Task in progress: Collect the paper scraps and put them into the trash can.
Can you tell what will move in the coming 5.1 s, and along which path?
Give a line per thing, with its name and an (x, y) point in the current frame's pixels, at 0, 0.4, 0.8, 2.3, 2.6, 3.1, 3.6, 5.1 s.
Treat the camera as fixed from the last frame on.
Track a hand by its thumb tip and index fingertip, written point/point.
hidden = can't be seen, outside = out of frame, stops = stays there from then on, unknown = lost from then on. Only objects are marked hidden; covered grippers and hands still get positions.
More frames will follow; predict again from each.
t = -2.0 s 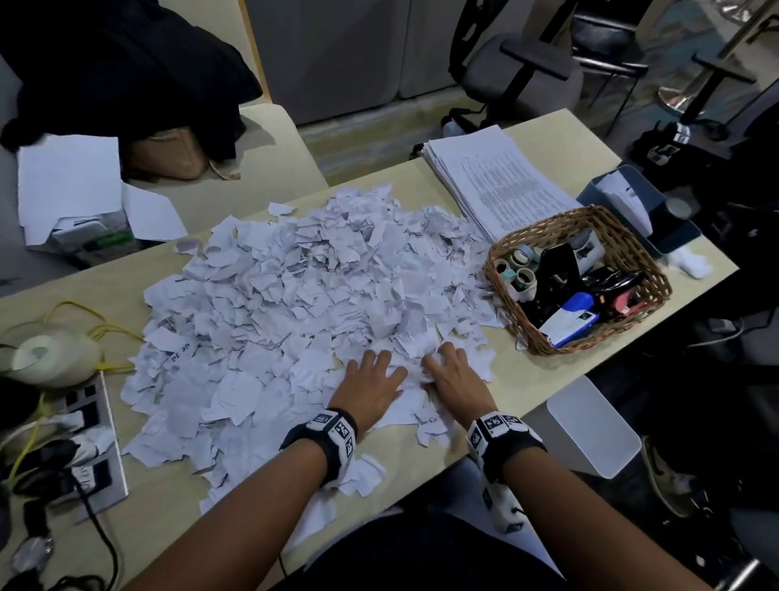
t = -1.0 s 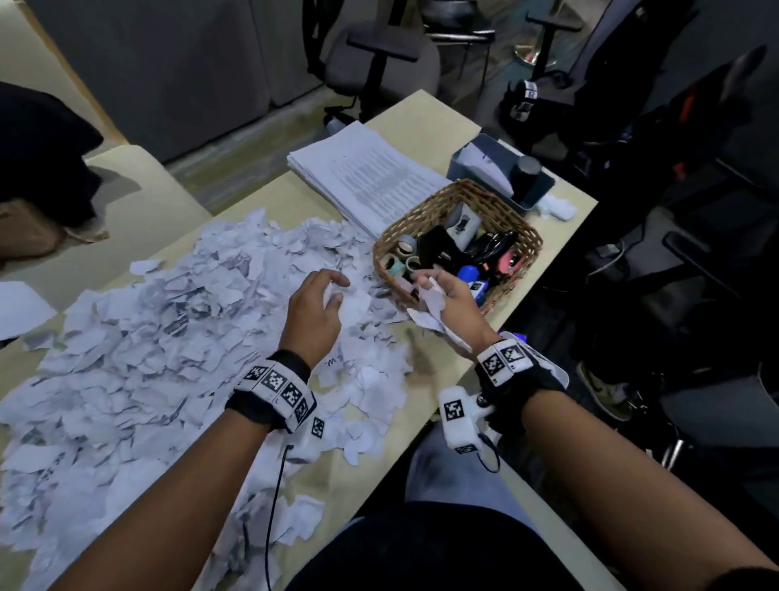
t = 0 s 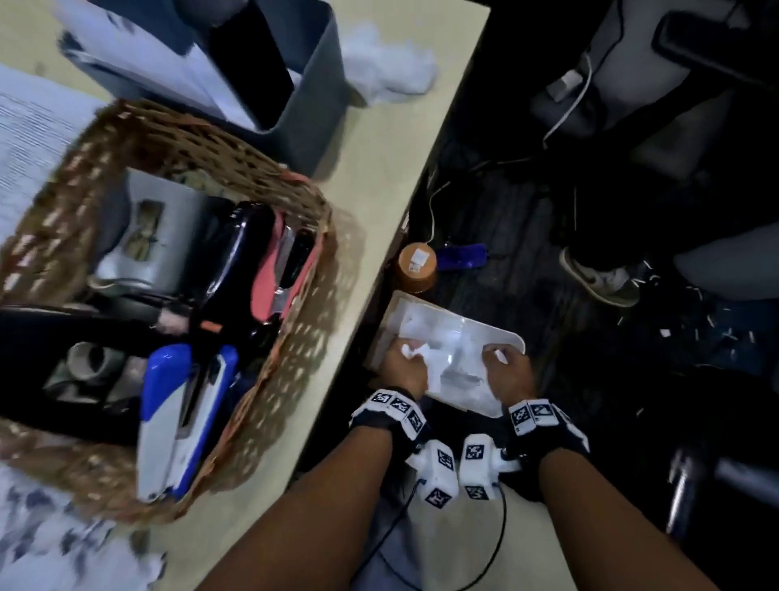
handful of white paper scraps: hidden hidden hidden hidden outside outside outside (468, 372)
left hand: (418, 354)/(422, 348) (429, 314)/(427, 333) (449, 309)/(457, 334) outside outside outside outside (444, 368)/(437, 336)
right hand: (485, 350)/(482, 353) (478, 353)/(477, 344) (486, 332)/(476, 321) outside outside outside outside (505, 364)/(502, 361)

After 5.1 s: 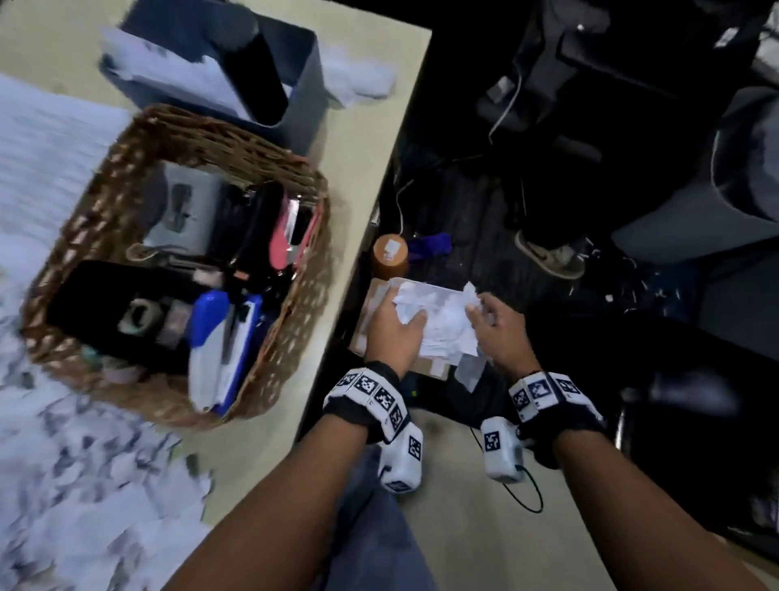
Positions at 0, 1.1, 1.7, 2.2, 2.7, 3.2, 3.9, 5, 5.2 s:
handful of white paper scraps: (441, 317) (390, 358) hidden hidden hidden hidden hidden hidden hidden
handful of white paper scraps: hidden hidden hidden (105, 588) (80, 581) (55, 580) (66, 404) (418, 324) (418, 324)
left hand: (421, 311)/(413, 289) (424, 294)/(432, 300) outside outside outside outside outside (403, 303)/(402, 319) (407, 285)/(406, 307)
right hand: (469, 308)/(467, 308) (424, 257)/(416, 256) outside outside outside outside outside (450, 315)/(452, 314) (439, 307)/(433, 310)

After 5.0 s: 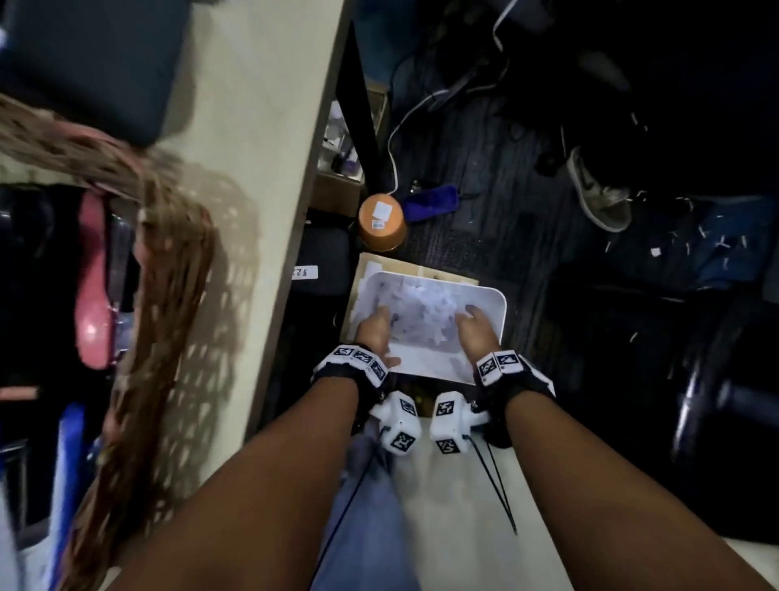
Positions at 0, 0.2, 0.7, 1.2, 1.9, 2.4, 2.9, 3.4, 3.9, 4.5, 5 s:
handful of white paper scraps: hidden hidden hidden hidden hidden outside outside outside hidden (443, 365) (422, 324)
left hand: (392, 305)/(394, 321) (391, 290)/(395, 314) outside/(50, 590) outside outside outside outside outside unknown
right hand: (456, 313)/(458, 308) (439, 314)/(432, 315) (104, 544)/(55, 505) outside outside outside outside outside outside (454, 411)/(428, 356) (430, 328)/(448, 305)

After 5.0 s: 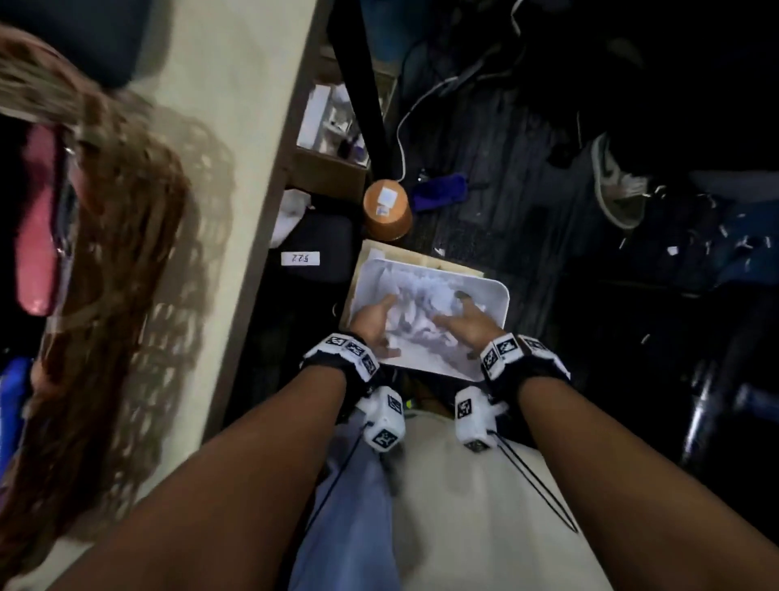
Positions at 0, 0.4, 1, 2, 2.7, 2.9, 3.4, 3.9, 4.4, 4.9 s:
handful of white paper scraps: (421, 311) (421, 333) hidden hidden hidden hidden hidden hidden hidden hidden
handful of white paper scraps: hidden hidden hidden outside outside outside outside hidden (444, 316) (426, 306)
left hand: (399, 293)/(402, 309) (407, 280)/(419, 304) outside outside outside outside outside unknown
right hand: (429, 315)/(449, 293) (428, 299)/(431, 306) unknown

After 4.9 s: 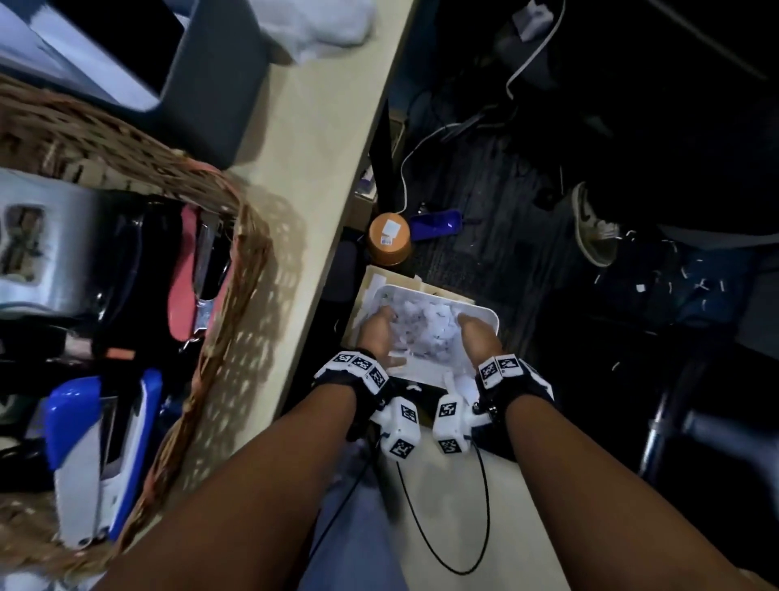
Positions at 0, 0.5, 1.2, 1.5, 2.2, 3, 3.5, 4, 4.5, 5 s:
handful of white paper scraps: hidden hidden hidden hidden hidden outside outside (479, 354) (428, 325) (428, 346)
left hand: (395, 304)/(405, 314) (390, 322)/(390, 330) outside outside outside outside outside (441, 344)/(429, 351) (403, 300)/(399, 319) (420, 303)/(419, 327)
right hand: (465, 322)/(461, 328) (453, 365)/(454, 366) (50, 472)/(186, 397) outside outside outside outside (513, 297)/(504, 311) (434, 325)/(440, 325) (444, 325)/(436, 328)

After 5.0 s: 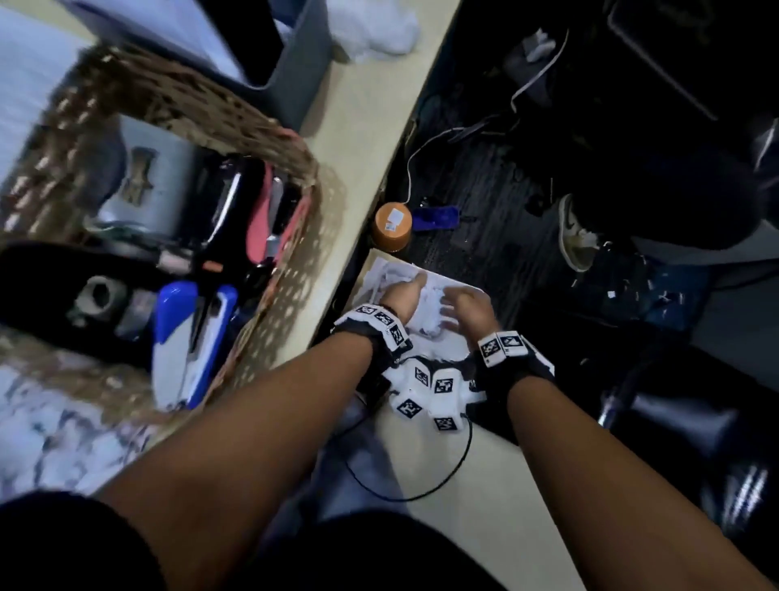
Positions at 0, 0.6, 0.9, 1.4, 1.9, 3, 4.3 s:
handful of white paper scraps: hidden hidden hidden outside outside outside (427, 305)
left hand: (427, 272)/(422, 294) outside outside outside outside outside (410, 268)/(406, 292)
right hand: (443, 293)/(437, 294) outside outside outside outside outside (443, 295)/(452, 295)

